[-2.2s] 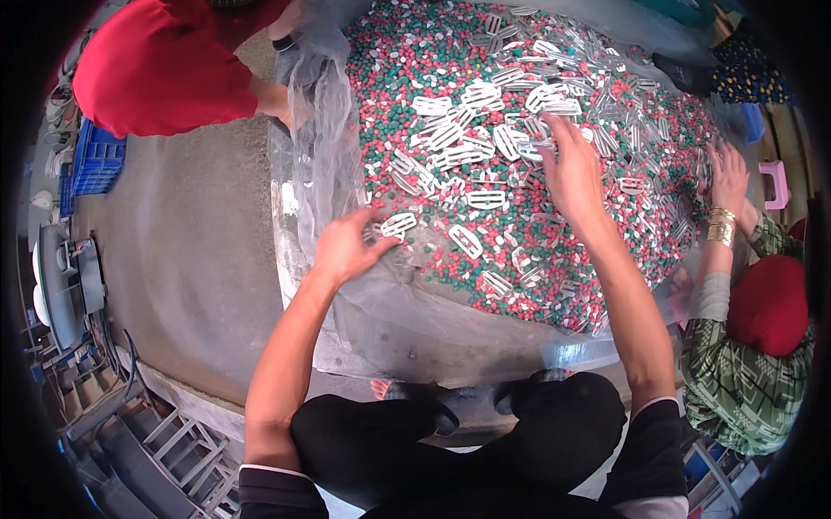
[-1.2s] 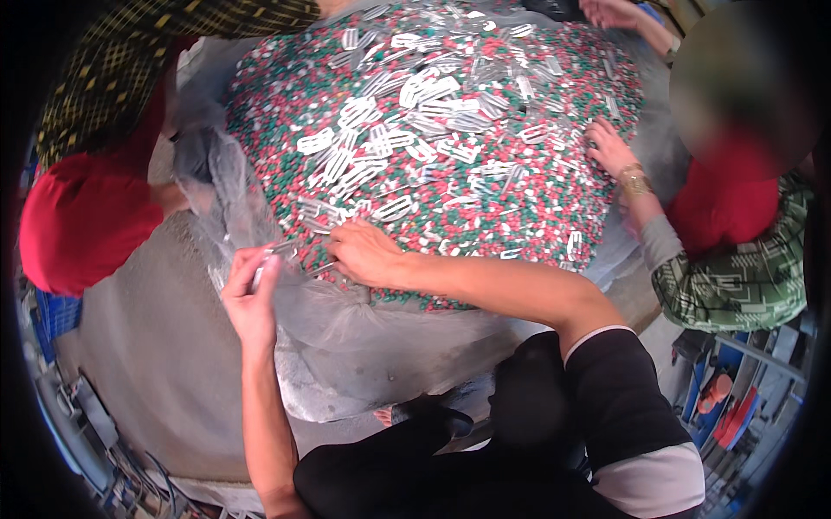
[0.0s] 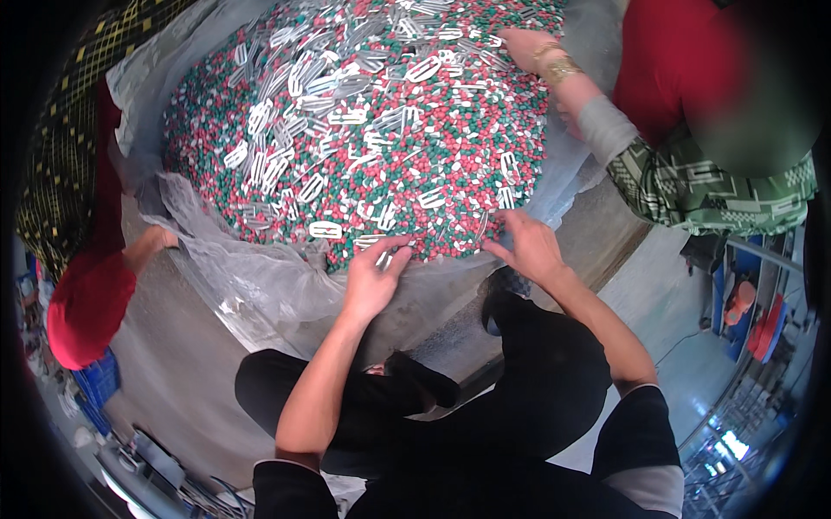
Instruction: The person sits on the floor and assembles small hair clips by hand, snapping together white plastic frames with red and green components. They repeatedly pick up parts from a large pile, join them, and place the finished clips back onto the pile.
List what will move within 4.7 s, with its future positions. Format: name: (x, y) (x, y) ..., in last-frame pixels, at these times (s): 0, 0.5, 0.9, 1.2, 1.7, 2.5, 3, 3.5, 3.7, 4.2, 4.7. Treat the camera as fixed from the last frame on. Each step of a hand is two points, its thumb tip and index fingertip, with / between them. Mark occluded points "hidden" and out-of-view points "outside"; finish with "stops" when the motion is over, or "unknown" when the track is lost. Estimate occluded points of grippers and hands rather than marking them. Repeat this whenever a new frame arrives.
bunch of silvery slotted clip frames: (386, 259) (406, 270) (422, 265) (414, 267) (404, 259) (417, 248) (399, 254) (380, 254) (384, 249) (381, 248) (347, 287)
left hand: (407, 250)/(405, 243) (416, 244)/(423, 240) (416, 229)/(441, 232) (410, 232)/(433, 238) (395, 226)/(416, 226) (414, 229)/(423, 213) (381, 219)/(410, 210) (359, 226)/(379, 211) (353, 220)/(382, 209) (369, 224)/(378, 204) (339, 271)/(341, 249)
right hand: (489, 246)/(502, 226) (489, 211)/(498, 214) (508, 212)/(521, 185) (503, 184)/(510, 179) (510, 149)/(516, 137) (427, 205)/(430, 196) (407, 230)/(399, 218) (438, 194)/(437, 182) (402, 205)/(403, 198) (391, 207)/(400, 188) (321, 181)/(316, 131)

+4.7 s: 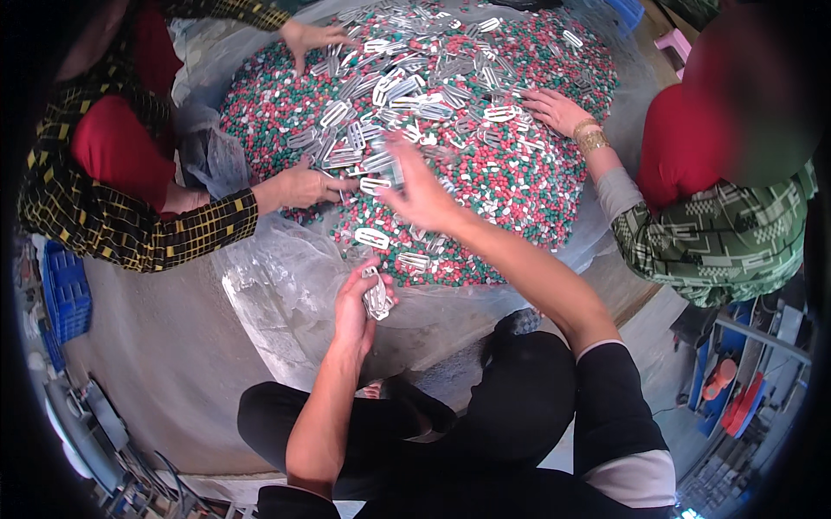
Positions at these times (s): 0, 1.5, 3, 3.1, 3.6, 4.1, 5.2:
bunch of silvery slotted clip frames: (377, 295) (385, 282) (392, 264) (387, 271) (379, 271) (415, 262) (374, 281)
left hand: (374, 278)/(378, 259) (397, 260)/(394, 246) (383, 238)/(393, 227) (382, 242)/(392, 230) (375, 244)/(381, 233) (413, 236)/(414, 223) (377, 256)/(378, 244)
right hand: (379, 191)/(386, 145) (457, 213)/(452, 199) (414, 241)/(411, 227) (391, 249)/(391, 229) (422, 202)/(414, 188) (466, 128)/(486, 94) (449, 201)/(441, 193)

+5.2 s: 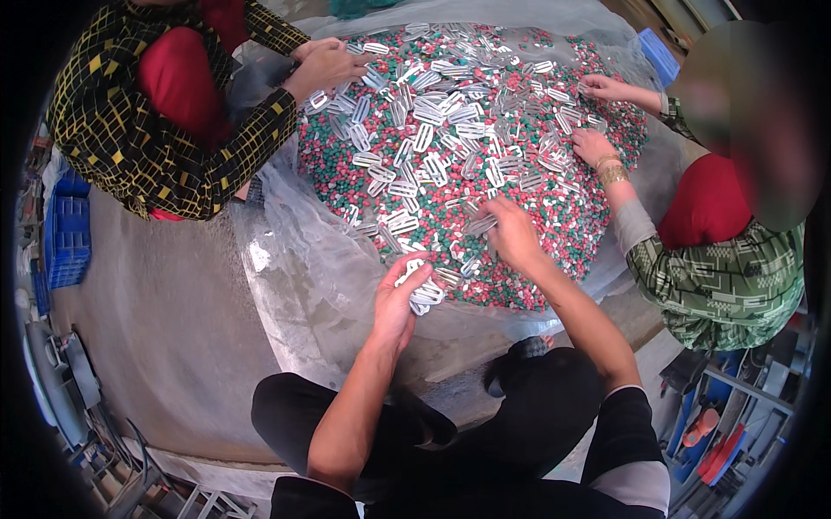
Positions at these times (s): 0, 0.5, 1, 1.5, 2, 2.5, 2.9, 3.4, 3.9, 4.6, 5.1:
bunch of silvery slotted clip frames: (421, 288) (418, 288) (423, 287) (426, 287) (477, 258) (477, 172) outside hidden hidden hidden hidden
left hand: (425, 265)/(425, 254) (422, 264)/(421, 253) (427, 265)/(428, 252) (430, 264)/(432, 251) (457, 223)/(478, 218) (452, 157)/(456, 146) (409, 8)/(422, 17) (419, 202)/(414, 177) (334, 294)/(320, 271) (298, 266)/(306, 257) (335, 210)/(339, 197)
right hand: (491, 227)/(486, 218) (496, 251)/(509, 234) (488, 263)/(495, 250) (508, 260)/(508, 242) (491, 252)/(487, 233) (528, 210)/(545, 185) (515, 220)/(537, 191) (527, 221)/(537, 197) (446, 241)/(436, 218) (364, 220)/(352, 214) (374, 247)/(369, 233)

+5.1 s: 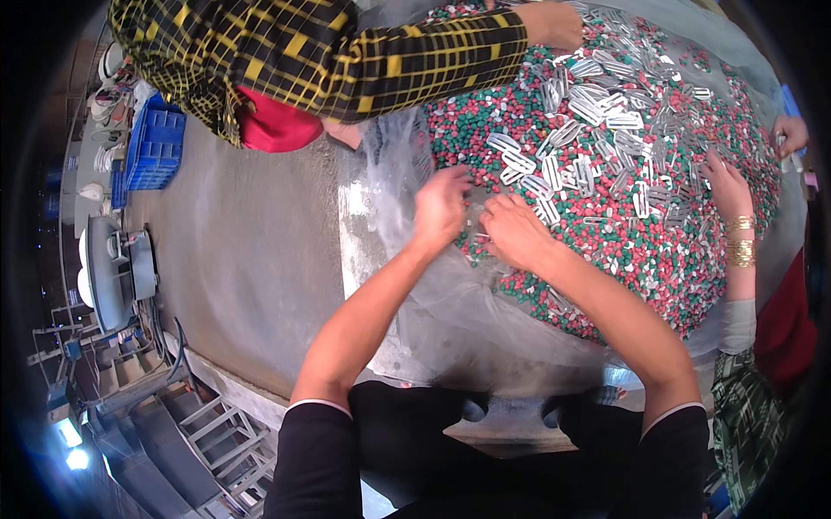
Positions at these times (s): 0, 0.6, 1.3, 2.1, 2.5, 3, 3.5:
small bunch of silvery slotted clip frames: hidden (436, 195) (526, 262) (515, 240) (525, 250) stops
silvery slotted clip frame: hidden hidden (559, 304) (551, 257) (561, 256) (557, 265) (550, 264)
left hand: (459, 187)/(467, 174) (436, 206)/(418, 180) (519, 256)/(526, 255) (538, 252)/(548, 225) (544, 259)/(551, 216) (546, 261)/(554, 226) (539, 260)/(547, 230)
right hand: (492, 240)/(490, 223) (538, 189)/(543, 180) (573, 316)/(576, 305) (551, 272)/(563, 249) (554, 271)/(563, 269) (568, 258)/(568, 273) (605, 218)/(603, 226)

